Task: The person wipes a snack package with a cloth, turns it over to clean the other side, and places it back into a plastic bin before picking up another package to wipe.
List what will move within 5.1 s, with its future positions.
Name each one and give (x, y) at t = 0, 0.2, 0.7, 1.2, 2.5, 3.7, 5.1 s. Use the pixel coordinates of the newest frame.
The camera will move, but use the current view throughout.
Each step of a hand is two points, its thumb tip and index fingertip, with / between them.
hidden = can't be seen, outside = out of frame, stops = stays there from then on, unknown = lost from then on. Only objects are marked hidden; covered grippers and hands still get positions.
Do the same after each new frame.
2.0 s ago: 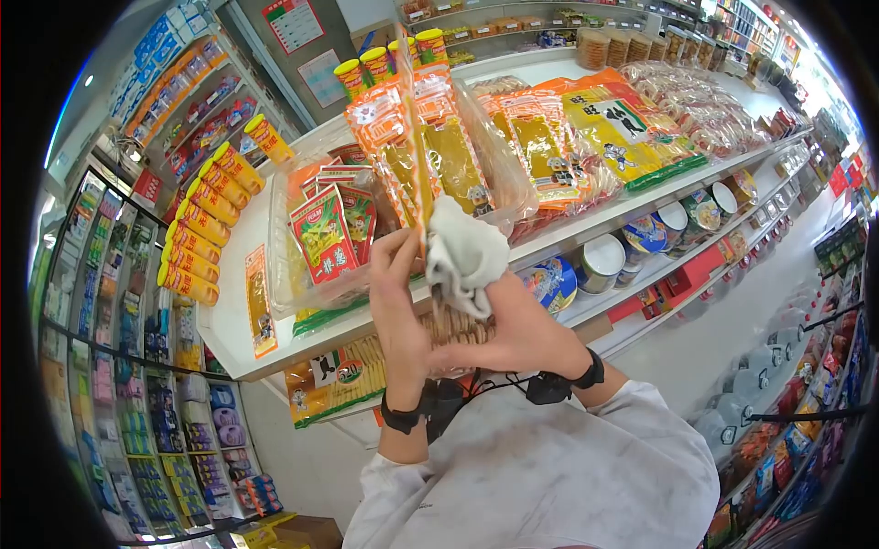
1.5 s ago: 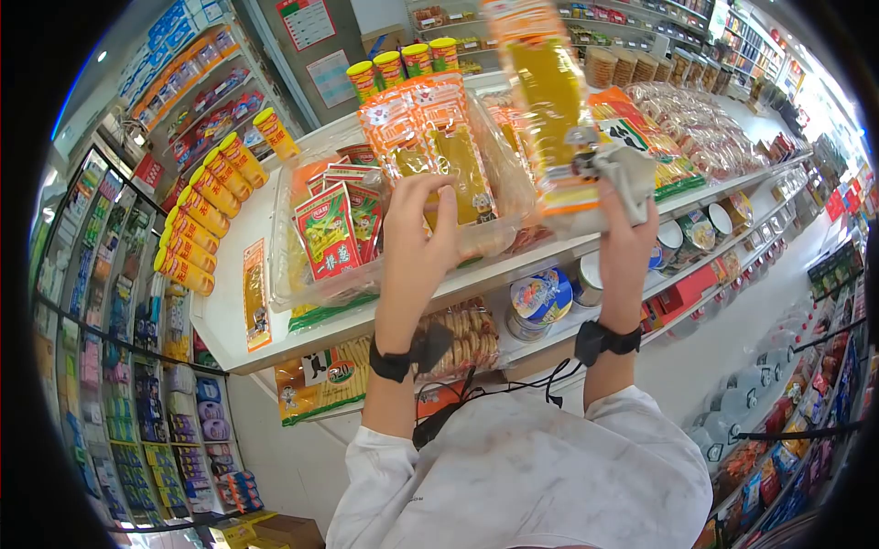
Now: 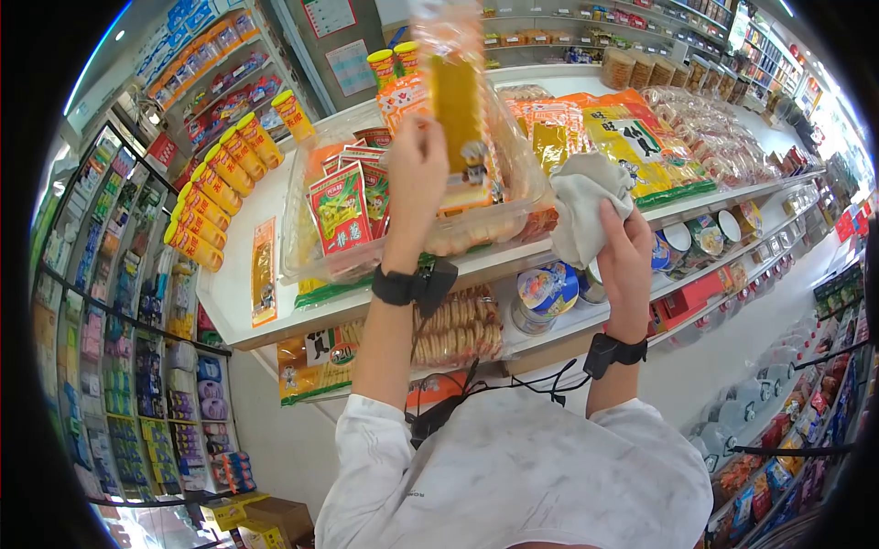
white cleaning cloth: (588, 203) (570, 208) (483, 251) (525, 235) (458, 235) (536, 224) (520, 210)
long orange snack packet: (457, 107) (425, 107) (423, 142) (499, 213) (361, 187) (483, 241) (412, 216)
left hand: (441, 130)/(434, 132) (399, 136)/(397, 127) (436, 211)/(426, 204) (472, 282)/(458, 274) (420, 256)/(428, 250) (456, 300)/(454, 286) (422, 288)/(402, 252)
right hand: (607, 203)/(600, 180) (601, 207)/(581, 186) (476, 253)/(473, 229) (527, 218)/(527, 199) (453, 286)/(450, 247) (519, 212)/(533, 190) (538, 212)/(540, 183)

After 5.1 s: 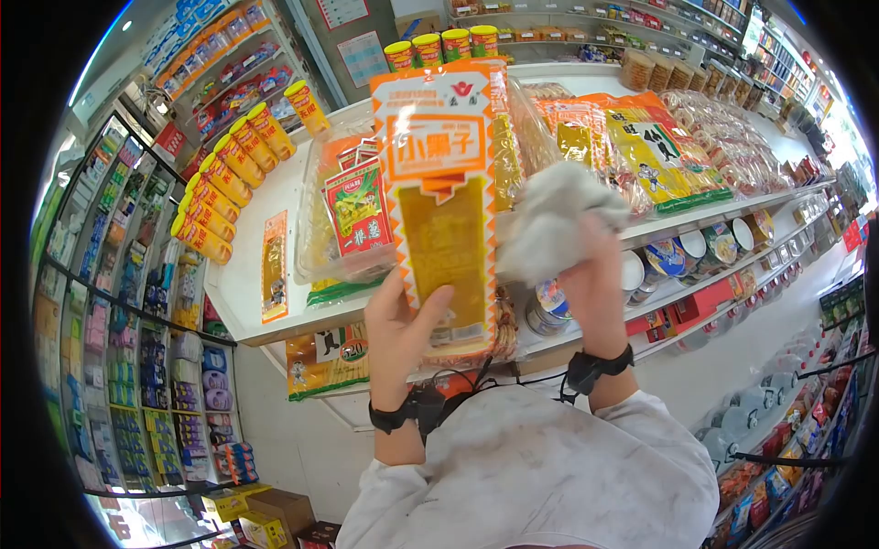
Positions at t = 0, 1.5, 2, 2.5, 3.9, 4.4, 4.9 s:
white cleaning cloth: (556, 220) (642, 207) (620, 204) (645, 220) (528, 292) (562, 273) (518, 296)
long orange snack packet: (442, 220) (533, 108) (566, 143) stops
long orange snack packet: (501, 152) (501, 152) (501, 152) (501, 152) (478, 145) (514, 168) (493, 165)
left hand: (451, 296)/(431, 257) (467, 172)/(475, 156) (500, 165)/(484, 164) (494, 153)/(490, 160) (463, 220)/(452, 236) (482, 242)/(473, 240) (462, 242)/(455, 244)
right hand: (576, 224)/(576, 192) (636, 194)/(649, 180) (624, 195)/(631, 190) (675, 217)/(667, 200) (504, 273)/(504, 243) (574, 228)/(564, 210) (537, 253)/(525, 217)

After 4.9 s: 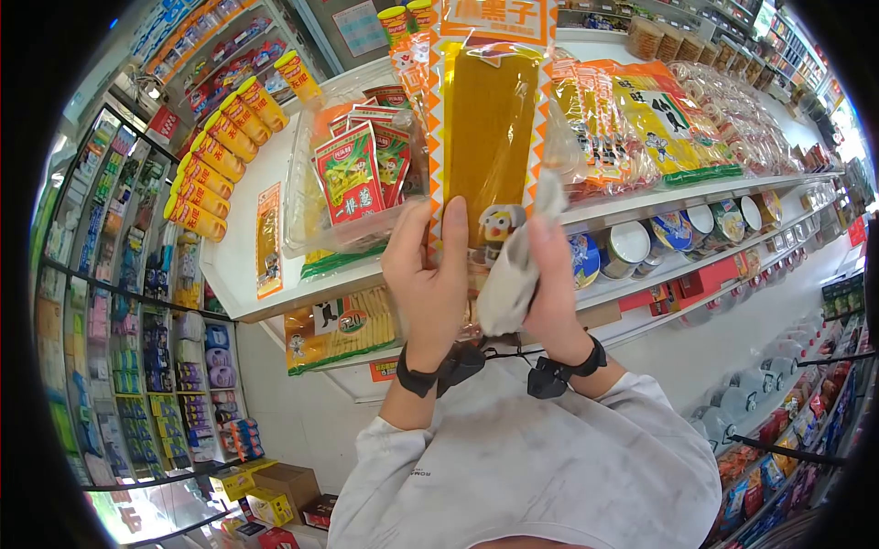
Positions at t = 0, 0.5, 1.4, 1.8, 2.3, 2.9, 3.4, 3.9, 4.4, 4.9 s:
white cleaning cloth: (516, 268) (495, 250) (522, 208) (520, 255) (473, 251) (511, 226) (542, 211) (644, 133) (491, 217) (421, 219)
long orange snack packet: (490, 126) (407, 124) (406, 121) (470, 124) (391, 119) (485, 122) (551, 160) (525, 237) (447, 157) (347, 201)
left hand: (455, 209)/(447, 211) (394, 203)/(395, 206) (392, 205)/(398, 204) (435, 209)/(427, 219) (388, 204)/(388, 227) (448, 225)/(432, 223) (478, 251)/(463, 247) (446, 300)/(436, 290) (408, 257)/(400, 242) (417, 281)/(435, 258)
right hand: (538, 221)/(525, 182) (489, 272)/(483, 212) (514, 228)/(505, 203) (537, 257)/(502, 197) (481, 311)/(459, 222) (494, 249)/(500, 206) (520, 231)/(528, 196) (634, 147)/(641, 125) (480, 236)/(474, 194) (440, 307)/(430, 254)

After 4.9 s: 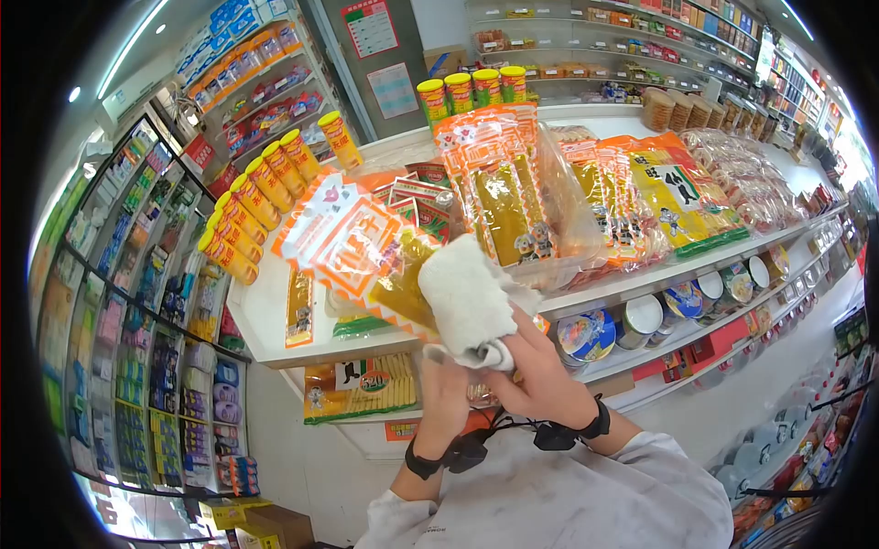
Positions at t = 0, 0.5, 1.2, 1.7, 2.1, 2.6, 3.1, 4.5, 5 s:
white cleaning cloth: (470, 299) (486, 318) (581, 261) (551, 260) (509, 331) (574, 278) (601, 299) (655, 250) (678, 277)
long orange snack packet: (391, 272) (397, 241) (527, 294) (438, 263) (401, 235) (429, 218) (533, 300) (610, 191) (610, 191)
long orange snack packet: (505, 196) (505, 196) (505, 196) (505, 196) (505, 196) (505, 196) (505, 196) (527, 202) (544, 196)
left hand: (458, 351)/(473, 331) (418, 300)/(406, 280) (509, 356)/(485, 349) (455, 317)/(439, 293) (429, 286)/(379, 256) (430, 300)/(415, 272) (489, 357)/(497, 337) (531, 209)/(492, 193) (542, 222)/(523, 220)
right hand: (480, 374)/(477, 329) (476, 347)/(473, 313) (563, 262)/(575, 229) (561, 278)/(567, 237) (488, 346)/(485, 302) (537, 315)/(544, 285) (587, 270)/(590, 243) (655, 235)/(655, 229) (692, 265)/(690, 254)

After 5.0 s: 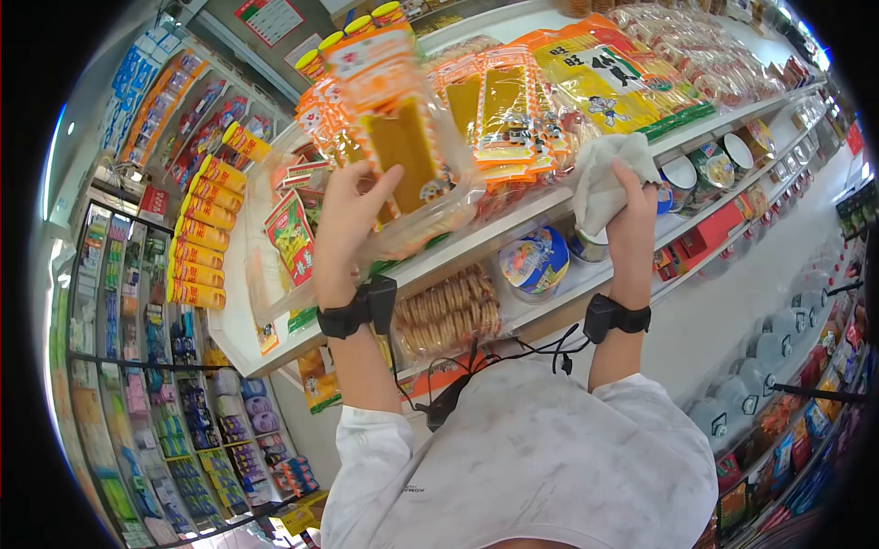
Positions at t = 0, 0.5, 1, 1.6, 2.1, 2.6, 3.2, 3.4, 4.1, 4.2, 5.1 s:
white cleaning cloth: (608, 178) (518, 185) (359, 360) (419, 281) (400, 292) (315, 328) (349, 303) (364, 271) (374, 301) (371, 294) (352, 313)
long orange snack packet: (398, 137) (277, 232) (262, 258) (432, 280) (329, 227) (270, 237) (260, 250) (249, 259) (380, 243) (402, 253) (287, 262)
left hand: (398, 168)/(386, 171) (252, 264)/(263, 248) (277, 336)/(273, 321) (399, 357)/(396, 336) (334, 325)/(316, 306) (288, 323)/(290, 284) (270, 314)/(274, 289) (261, 309)/(263, 294) (357, 332)/(342, 323) (379, 341)/(362, 332) (325, 337)/(317, 309)
right hand: (620, 161)/(622, 146) (536, 197)/(533, 162) (336, 367)/(327, 322) (374, 249)/(389, 207) (377, 294)/(386, 227) (324, 368)/(290, 317) (356, 319)/(345, 276) (371, 293)/(367, 267) (357, 309)/(359, 259) (350, 283)/(358, 223) (334, 364)/(314, 324)

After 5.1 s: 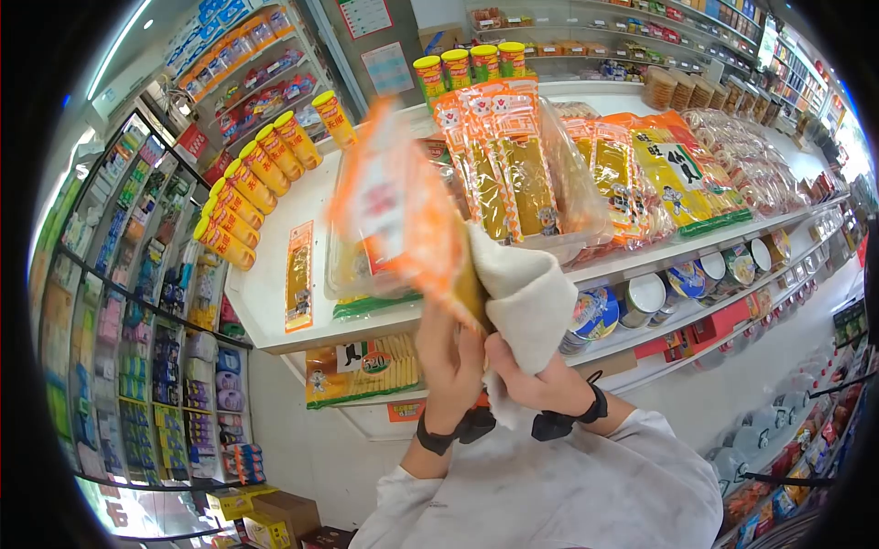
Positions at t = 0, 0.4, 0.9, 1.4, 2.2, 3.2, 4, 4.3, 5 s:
white cleaning cloth: (525, 305) (489, 310) (579, 286) (496, 301) (497, 282) (646, 235) (518, 301) (499, 316) (503, 315)
long orange snack packet: (419, 240) (406, 245) (451, 259) (404, 262) (547, 274) (591, 169) stops
left hand: (472, 323)/(465, 294) (406, 297)/(435, 285) (439, 304)/(472, 300) (404, 304)/(428, 290) (517, 336)/(510, 315) (467, 310)/(481, 311) (500, 322)/(477, 279) (491, 332)/(482, 289) (487, 319)/(476, 295)
right hand: (483, 351)/(473, 306) (492, 313)/(503, 257) (618, 264)/(617, 241) (471, 348)/(465, 289) (549, 307)/(543, 268) (659, 193)/(664, 202) (545, 293)/(539, 267) (526, 341)/(517, 322) (528, 318)/(529, 298)

